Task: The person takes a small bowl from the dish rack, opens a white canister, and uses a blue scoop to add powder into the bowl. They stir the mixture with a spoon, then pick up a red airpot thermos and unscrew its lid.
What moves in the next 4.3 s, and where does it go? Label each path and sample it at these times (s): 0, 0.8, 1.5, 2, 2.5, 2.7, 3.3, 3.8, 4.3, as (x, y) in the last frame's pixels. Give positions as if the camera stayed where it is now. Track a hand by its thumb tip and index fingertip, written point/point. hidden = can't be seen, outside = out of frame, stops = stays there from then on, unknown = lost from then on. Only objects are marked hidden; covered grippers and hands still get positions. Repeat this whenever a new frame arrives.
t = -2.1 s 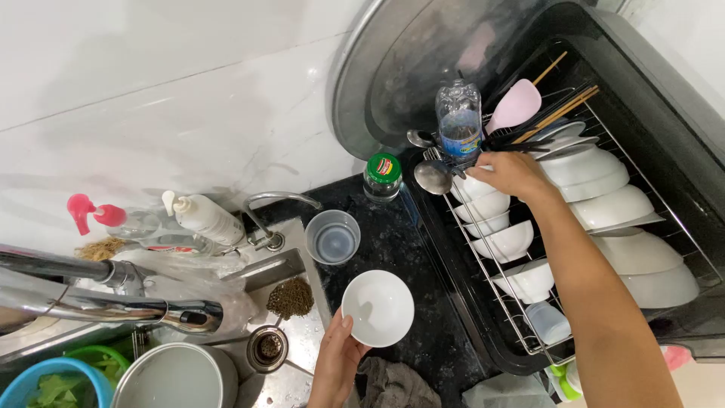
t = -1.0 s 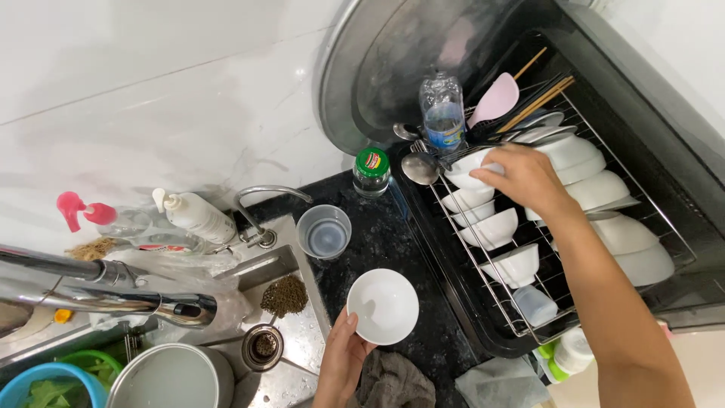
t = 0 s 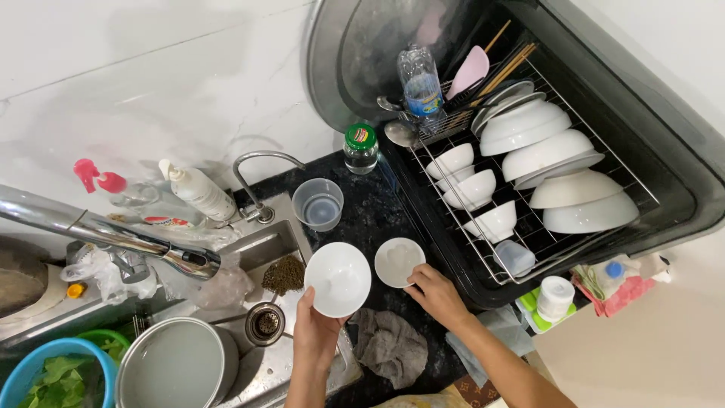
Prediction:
white rice bowl: (338, 279) (335, 281) (343, 277) (340, 282) (339, 284) (341, 287) (361, 270) stops
small cream-white bowl: (399, 262) (420, 245) stops
small white sauce dish: (457, 178) (457, 178) (467, 156) (470, 158) (469, 166) (472, 158) (474, 118) (465, 220) (406, 258)
white bowl with red mark: (451, 160) (451, 160) (457, 144) (452, 143) stops
left hand: (310, 286)/(327, 276) (308, 290)/(326, 282) (314, 287)/(330, 278) (313, 291)/(329, 284) (311, 293)/(324, 290) (313, 295)/(327, 291) (329, 277)/(343, 268) (324, 278)/(338, 266) (345, 275)/(357, 265)
right hand: (407, 289)/(412, 281) (475, 173)/(473, 167) (466, 181)/(468, 176) (462, 180)/(462, 166) (463, 186)/(467, 180) (459, 173)/(461, 170) (501, 189)/(507, 182) (453, 264)/(454, 257) (411, 294)/(410, 282)

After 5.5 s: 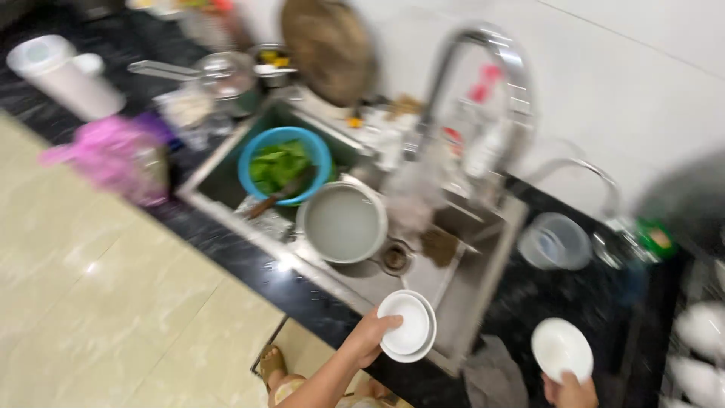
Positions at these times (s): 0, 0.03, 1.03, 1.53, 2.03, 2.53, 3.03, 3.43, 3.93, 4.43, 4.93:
white rice bowl: (409, 340) (404, 346) outside (43, 316) (46, 252) (84, 228) (107, 231) (122, 249) (119, 238) (117, 235) (136, 235)
small cream-white bowl: (562, 350) (562, 359) (62, 304) (109, 228) (115, 128) stops
small white sauce dish: (406, 323) (400, 328) outside (25, 309) (34, 242) (75, 216) (103, 220) (101, 232) (150, 224) (230, 229) (191, 211)
wood-front wire dish drawer: hidden hidden hidden hidden (125, 225) (142, 194) (108, 216) (89, 210) stops
left hand: (400, 319)/(405, 308) (396, 325)/(402, 311) outside (25, 311)/(47, 304) (31, 239)/(54, 240) (71, 213)/(92, 216) (98, 216)/(116, 214) (122, 231)/(134, 236) (107, 212)/(130, 225) (101, 213)/(122, 224) (129, 212)/(147, 229)
right hand: (548, 348)/(550, 339) (544, 346)/(545, 336) (112, 307)/(118, 302) (154, 241)/(163, 240) (128, 254)/(135, 229) (148, 220)/(157, 201) (98, 255)/(108, 233) (75, 252)/(79, 234) (153, 237)/(162, 235) (248, 224)/(244, 230) (155, 227)/(151, 226)

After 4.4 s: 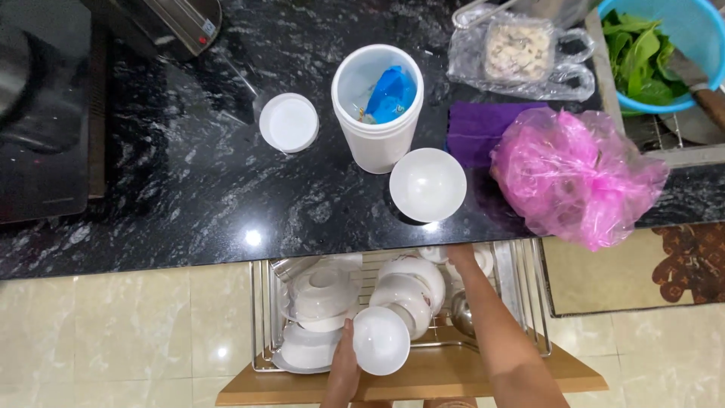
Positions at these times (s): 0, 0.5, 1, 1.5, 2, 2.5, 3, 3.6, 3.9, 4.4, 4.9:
white rice bowl: (379, 340) (400, 326) (471, 308) (459, 265) (468, 274) hidden hidden hidden hidden hidden hidden
tall white canister: (378, 110) (378, 110) (378, 110) (378, 110) (378, 110) (378, 110) (378, 110) (411, 201) (408, 205) hidden hidden
blue and clear powder bag: (387, 95) (387, 95) (387, 95) (387, 95) (387, 95) (387, 95) (387, 95) (422, 198) (417, 203) (433, 179) (411, 168)
left hand: (349, 329)/(359, 324) (367, 306)/(382, 311) (424, 327)/(421, 312) (429, 402)/(431, 375) (431, 402)/(438, 378) (432, 353)/(431, 333) (375, 322)/(365, 301) (379, 221)/(386, 178) (380, 221)/(394, 174) (394, 172)/(393, 175) (388, 162)/(380, 171)
right hand: (445, 235)/(444, 244) (433, 305)/(407, 305) (465, 320)/(481, 286) (454, 288)/(466, 252) (468, 299)/(484, 264) (603, 352)/(595, 331) (532, 274)/(523, 247) (426, 190)/(416, 177) (431, 192)/(420, 177) (438, 185)/(435, 149) (423, 203)/(417, 180)

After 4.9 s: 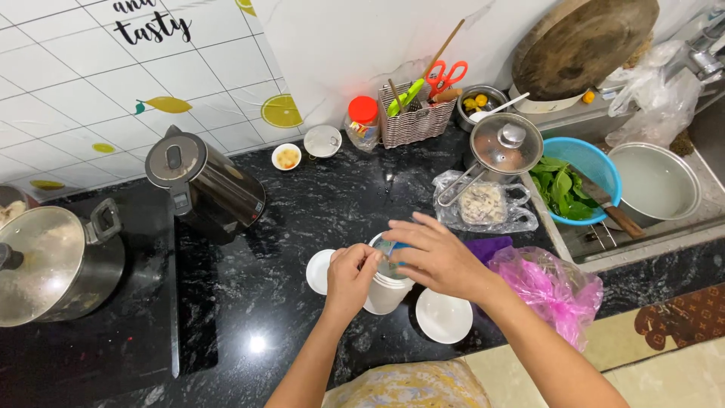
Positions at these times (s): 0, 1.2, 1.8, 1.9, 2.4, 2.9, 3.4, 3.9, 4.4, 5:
tall white canister: (387, 283) (391, 288) (397, 275) (401, 274) (400, 273) (400, 273) (395, 253) (400, 253) (396, 258) (390, 279)
blue and clear powder bag: (392, 256) (398, 277) (400, 268) (404, 266) (400, 270) (399, 273) (400, 248) (404, 257) (409, 255) (404, 265)
left hand: (380, 254)/(376, 259) (378, 257)/(379, 261) (381, 243)/(381, 245) (383, 244)/(384, 242) (382, 248)/(379, 246) (384, 244)/(381, 241) (391, 262)/(380, 231) (415, 284)/(388, 224) (395, 254)/(390, 220) (400, 253)/(398, 245)
right hand: (401, 273)/(396, 262) (392, 253)/(394, 256) (391, 251)/(393, 245) (393, 241)/(397, 241) (397, 247)/(400, 251) (395, 257)/(397, 253) (398, 253)/(399, 228) (413, 250)/(405, 241) (416, 242)/(413, 234) (406, 241)/(390, 229)

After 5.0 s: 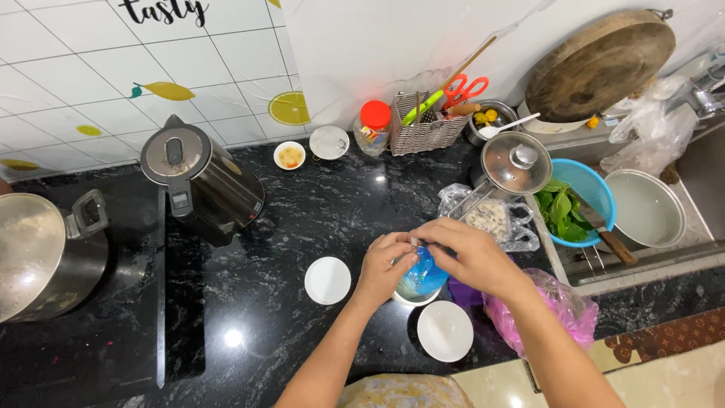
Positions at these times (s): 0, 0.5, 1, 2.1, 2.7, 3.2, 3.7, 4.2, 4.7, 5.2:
tall white canister: (416, 288) (405, 290) (405, 290) (405, 290) (405, 290) (405, 290) (408, 286) (403, 273) (394, 276) (402, 305)
blue and clear powder bag: (423, 272) (432, 283) (430, 279) (429, 277) (412, 280) (411, 277) (424, 279) (417, 265) (405, 263) (404, 255)
thin rubber band: hidden hidden (431, 250) (430, 242) (460, 212) (422, 214) stops
left hand: (417, 259)/(415, 250) (425, 268)/(426, 259) (423, 262)/(421, 259) (421, 266)/(420, 259) (407, 266)/(408, 262) (403, 271)/(396, 266) (404, 288)/(402, 268) (394, 275)/(383, 263) (407, 304)/(379, 231) (395, 272)/(390, 232)
right hand: (431, 250)/(417, 235) (436, 265)/(429, 257) (438, 261)/(442, 257) (438, 238)/(438, 240) (469, 215)/(469, 210) (432, 240)/(433, 231) (435, 276)/(431, 267) (426, 253)/(422, 248) (407, 249)/(404, 243) (413, 234)/(407, 227)

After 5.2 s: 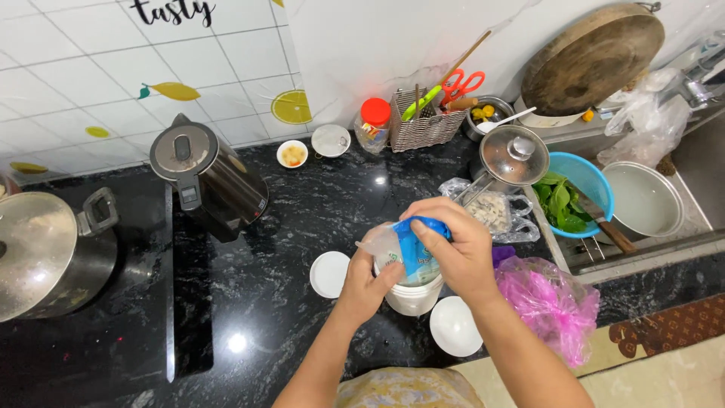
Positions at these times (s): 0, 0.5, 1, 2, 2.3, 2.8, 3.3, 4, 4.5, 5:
small cream-white bowl: (455, 326) (455, 319) (454, 313) (409, 273) stops
tall white canister: (412, 290) (487, 353) outside (494, 370) (489, 364) stops
blue and clear powder bag: (410, 249) (484, 282) (525, 341) (454, 291) stops
left hand: (402, 267)/(394, 230) (452, 291)/(458, 273) (442, 307)/(436, 282) (440, 312)/(446, 306) (441, 306)/(448, 303) (434, 299)/(447, 300) (435, 297)/(449, 299) (431, 292)/(444, 295) stops
right hand: (418, 226)/(412, 221) (486, 334)/(490, 276) (538, 368)/(535, 347) (460, 309)/(470, 292) (459, 304)/(474, 293) (458, 304)/(474, 296) stops

